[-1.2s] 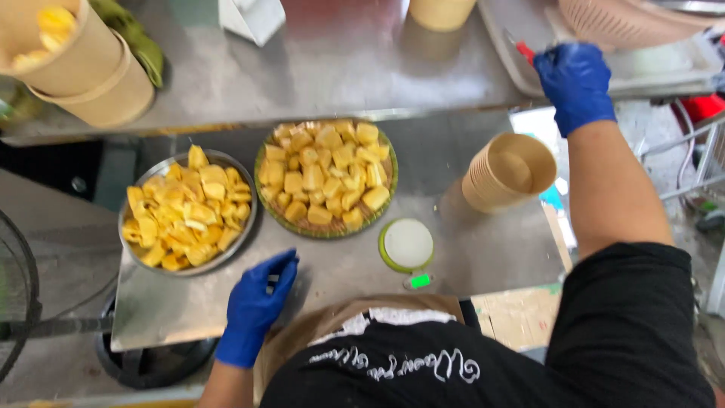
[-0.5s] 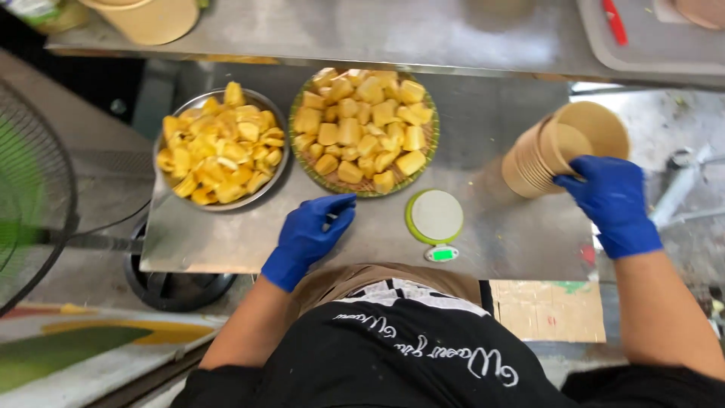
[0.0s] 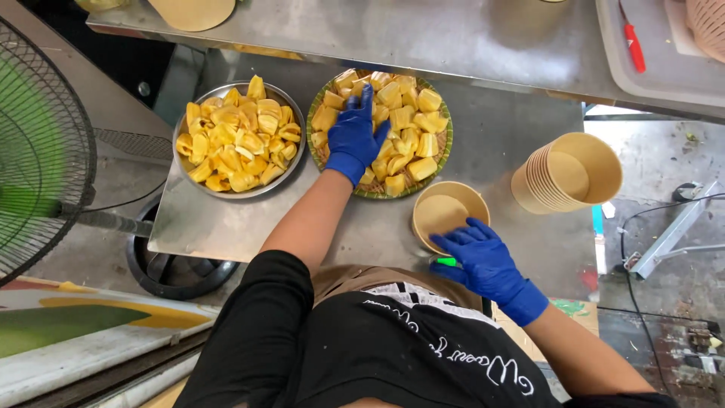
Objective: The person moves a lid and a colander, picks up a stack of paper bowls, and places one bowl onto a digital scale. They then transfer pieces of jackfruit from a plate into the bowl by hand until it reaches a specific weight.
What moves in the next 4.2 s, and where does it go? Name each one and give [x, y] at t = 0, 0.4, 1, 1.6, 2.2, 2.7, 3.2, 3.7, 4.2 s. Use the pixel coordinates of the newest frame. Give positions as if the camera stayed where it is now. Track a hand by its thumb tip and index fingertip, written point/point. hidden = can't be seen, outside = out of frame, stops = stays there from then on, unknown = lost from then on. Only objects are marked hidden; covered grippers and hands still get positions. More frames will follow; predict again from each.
pair of yellow jackfruit pieces: hidden [380, 134] [449, 234] [449, 234] [449, 234] [449, 234] [449, 234] hidden hidden
yellow jackfruit piece: [431, 121] [421, 123] [453, 206] [433, 194] [433, 194] [433, 194] hidden hidden hidden
handful of yellow jackfruit pieces: hidden hidden hidden [356, 96] [358, 108] [382, 135] [451, 202] hidden hidden
handful of yellow jackfruit pieces: hidden hidden hidden [337, 115] [335, 117] [320, 117] [368, 142] [441, 210] [442, 220]
yellow jackfruit piece: hidden hidden hidden hidden hidden hidden [428, 95] [418, 101] [426, 111]
left hand: [384, 125]/[365, 89] [394, 158]/[375, 124] [398, 175]/[394, 161] [353, 115]/[333, 87] [348, 129]/[334, 100] [336, 118]/[318, 100] [393, 152]/[378, 125] [451, 210]/[455, 179] [337, 121]/[329, 94]
right hand: [444, 260]/[437, 236] [414, 131]/[413, 113] [446, 179]/[446, 168] [347, 110]/[352, 78] [349, 121]/[356, 102] [374, 153]/[376, 124] [450, 189]/[450, 168] [409, 115]/[431, 88] [412, 120]/[430, 99]

